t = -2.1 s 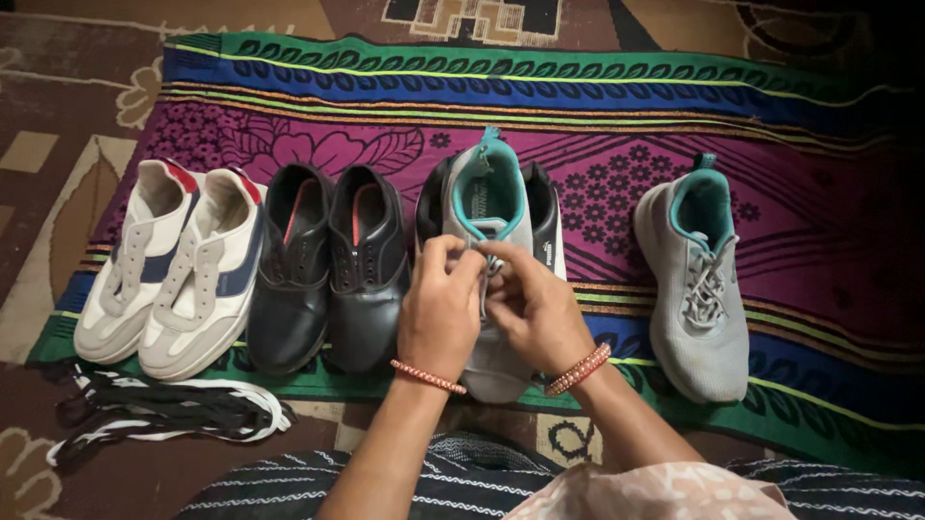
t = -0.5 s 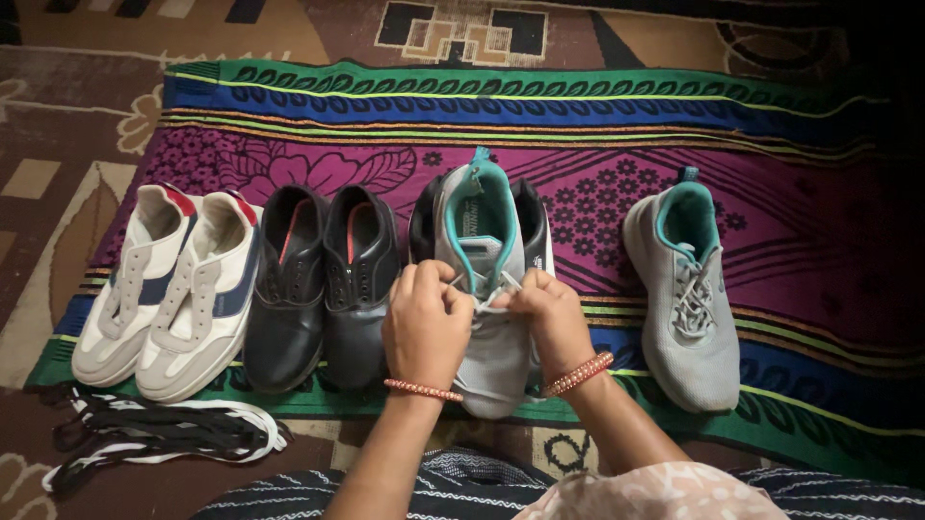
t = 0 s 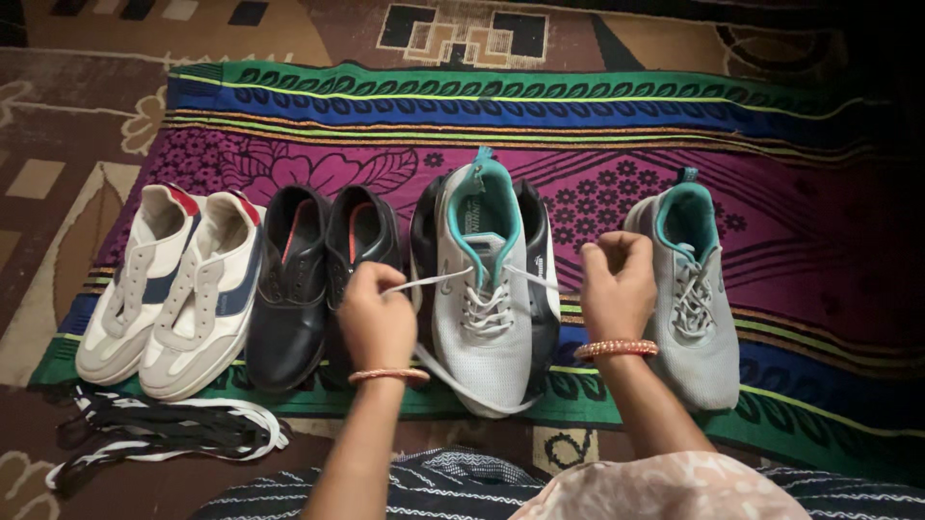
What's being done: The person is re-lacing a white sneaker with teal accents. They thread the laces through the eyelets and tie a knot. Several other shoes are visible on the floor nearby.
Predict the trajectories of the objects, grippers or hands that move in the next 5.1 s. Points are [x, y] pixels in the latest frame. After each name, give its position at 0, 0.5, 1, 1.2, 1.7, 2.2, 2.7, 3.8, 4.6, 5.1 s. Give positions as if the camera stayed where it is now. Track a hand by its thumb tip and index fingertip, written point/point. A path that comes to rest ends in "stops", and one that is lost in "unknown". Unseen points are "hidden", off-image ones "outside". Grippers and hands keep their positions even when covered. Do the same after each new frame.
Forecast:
light grey shoelace: [487, 305] [485, 307] [483, 303] [494, 292] [498, 304] [502, 307] [501, 306] [503, 299] stops
left hand: [388, 291]/[393, 278] [321, 287]/[307, 251] [447, 291]/[470, 249] [496, 295]/[486, 279] [490, 306]/[490, 303] [494, 327]/[490, 326] [487, 300]/[508, 258] [492, 303]/[490, 291] [509, 340]/[502, 336] [514, 337]/[501, 337]
right hand: [590, 239]/[606, 237] [530, 270]/[514, 250] [512, 295]/[499, 242] [506, 303]/[493, 234] [509, 302]/[496, 238] [516, 299]/[527, 254] [523, 294]/[527, 265] [516, 281]/[511, 228] [505, 289]/[520, 252] [512, 281]/[521, 237]

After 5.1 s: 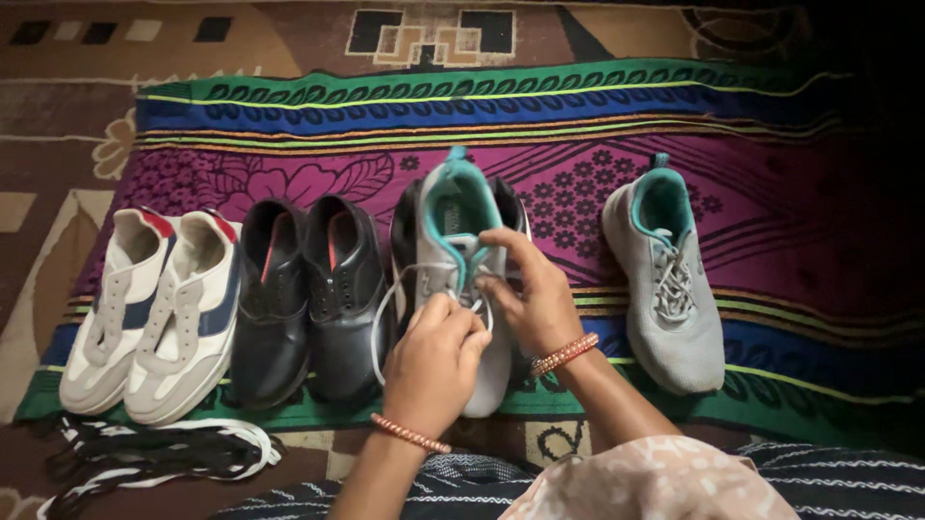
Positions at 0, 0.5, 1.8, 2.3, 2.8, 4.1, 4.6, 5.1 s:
light grey shoelace: [470, 299] [450, 301] [465, 300] [474, 307] [455, 300] [456, 308] [463, 293] [464, 296]
left hand: [486, 338]/[474, 339] [459, 295]/[426, 279] [434, 297]/[444, 285] [462, 304]/[456, 303] [481, 333]/[479, 322] [479, 341]/[479, 310] [474, 333]/[458, 288] [441, 312]/[438, 285]
right hand: [482, 282]/[487, 237] [482, 295]/[462, 253] [494, 302]/[487, 306] [483, 291]/[460, 268] [474, 294]/[472, 288] [470, 303]/[468, 292] [489, 300]/[485, 308] [496, 292]/[495, 301]

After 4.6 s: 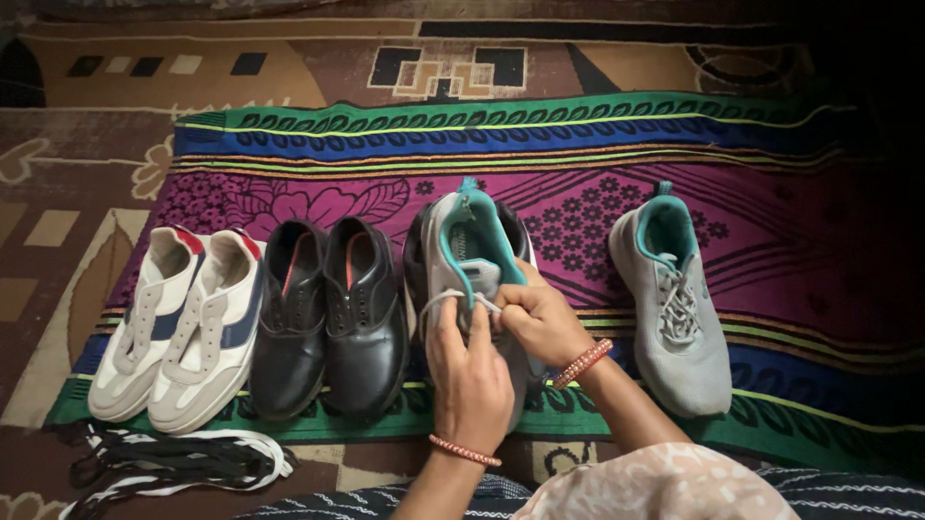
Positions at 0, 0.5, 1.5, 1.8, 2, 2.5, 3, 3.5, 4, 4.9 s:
grey sneaker with teal lining: [476, 303] [474, 304] [470, 304] [468, 305] [466, 306] [467, 306] [469, 304] [457, 282] [455, 280] [465, 277]
light grey shoelace: [480, 306] [480, 310] [468, 316] [466, 319] [466, 320] [473, 323] [479, 321] [462, 307] [460, 296] [470, 302]
left hand: [490, 345]/[476, 302] [458, 324]/[456, 299] [446, 307]/[440, 302] [443, 305]/[432, 311] [438, 301]/[428, 309] [450, 305]/[435, 304] [452, 303]/[434, 299] [438, 293]/[425, 285] [466, 312]/[459, 311] [499, 367]/[489, 366]
right hand: [504, 315]/[499, 322] [511, 306]/[509, 315] [478, 308]/[481, 305] [528, 259]/[522, 272] [537, 252]/[533, 276] [487, 297]/[502, 292] [496, 330]/[495, 335] [478, 348]/[477, 352] [469, 355]/[467, 343] [499, 295]/[476, 304]

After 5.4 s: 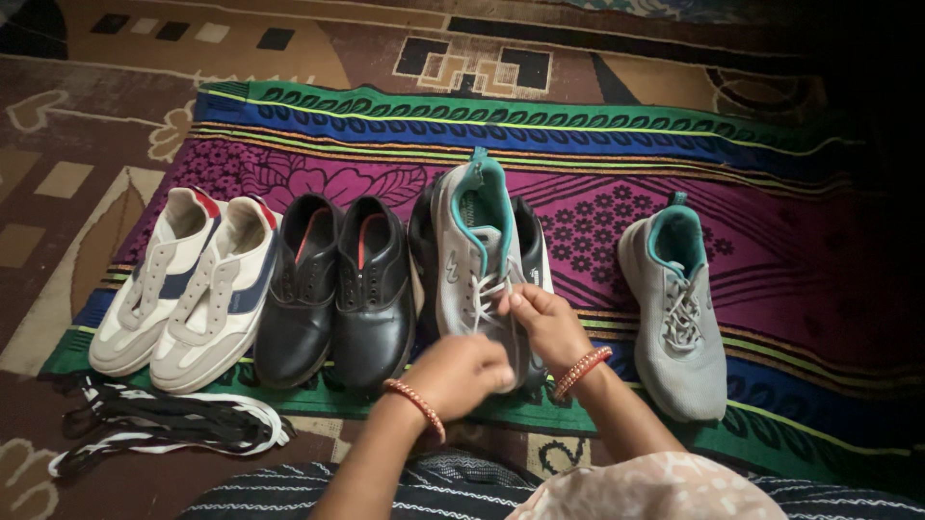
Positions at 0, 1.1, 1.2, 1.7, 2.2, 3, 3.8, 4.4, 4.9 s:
left hand: [510, 377]/[500, 377] [501, 332]/[496, 331] [512, 348]/[502, 346] [508, 394]/[498, 389] [471, 303]/[476, 308] [505, 376]/[509, 372] [482, 318]/[476, 313] [490, 308]/[490, 288] [497, 313]/[499, 310]
right hand: [510, 296]/[503, 313] [519, 312]/[496, 303] [515, 293]/[494, 304] [509, 296]/[491, 305] [486, 338]/[483, 337] [505, 305]/[504, 302] [506, 301]/[489, 259] [504, 305]/[524, 281] [521, 291]/[505, 300]

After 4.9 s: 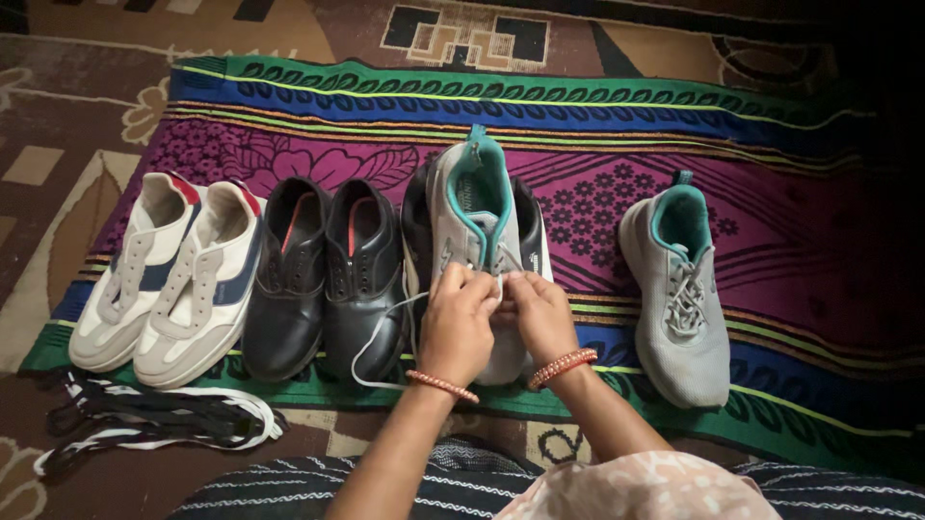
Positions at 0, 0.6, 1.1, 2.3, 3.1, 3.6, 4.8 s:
grey sneaker with teal lining: [478, 257] [471, 257] [467, 256] [469, 257] [481, 261] [503, 256] [494, 272]
light grey shoelace: [490, 282] [484, 280] [477, 278] [484, 279] [494, 270] [498, 262] [479, 273]
left hand: [491, 298]/[492, 295] [479, 286]/[476, 291] [476, 289]/[472, 295] [487, 274]/[470, 287] [496, 282]/[485, 284] [489, 278]/[487, 278] [497, 299]/[492, 297]
right hand: [515, 274]/[499, 284] [492, 301]/[497, 311] [483, 313]/[486, 318] [476, 312]/[481, 326] [511, 260]/[488, 294] [496, 269]/[479, 301] [497, 285]/[491, 308]

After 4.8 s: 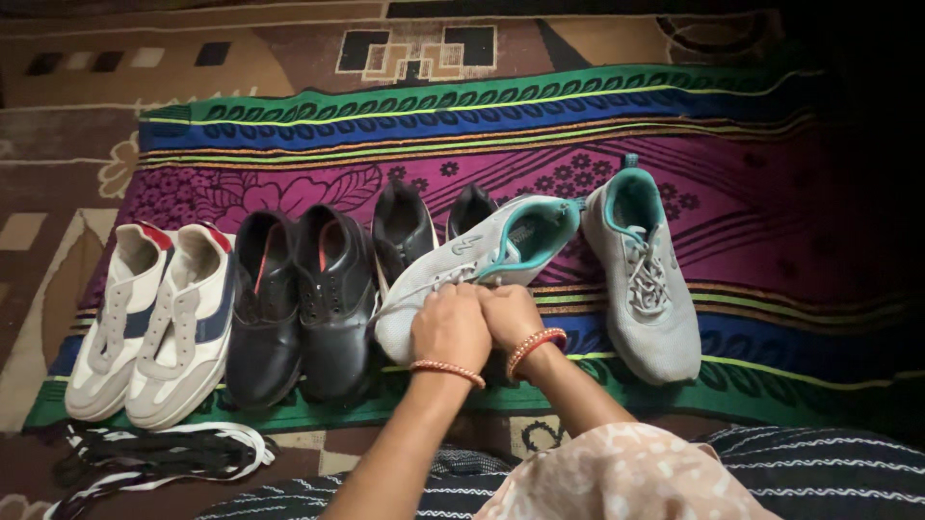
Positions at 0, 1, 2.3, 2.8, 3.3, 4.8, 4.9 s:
light grey shoelace: [455, 277] [453, 275] [460, 270] [463, 276] [472, 288] [450, 279] [450, 281]
left hand: [471, 301]/[468, 300] [470, 303]/[464, 301] [494, 298]/[467, 291] [474, 300]/[469, 296] [488, 329]/[492, 322] [479, 328]/[473, 325] [480, 330]/[476, 326]
right hand: [477, 287]/[474, 310] [474, 283]/[469, 301] [492, 247]/[491, 278] [507, 265]/[504, 286] [508, 265]/[507, 286] [475, 303]/[481, 275] [471, 297]/[481, 275]

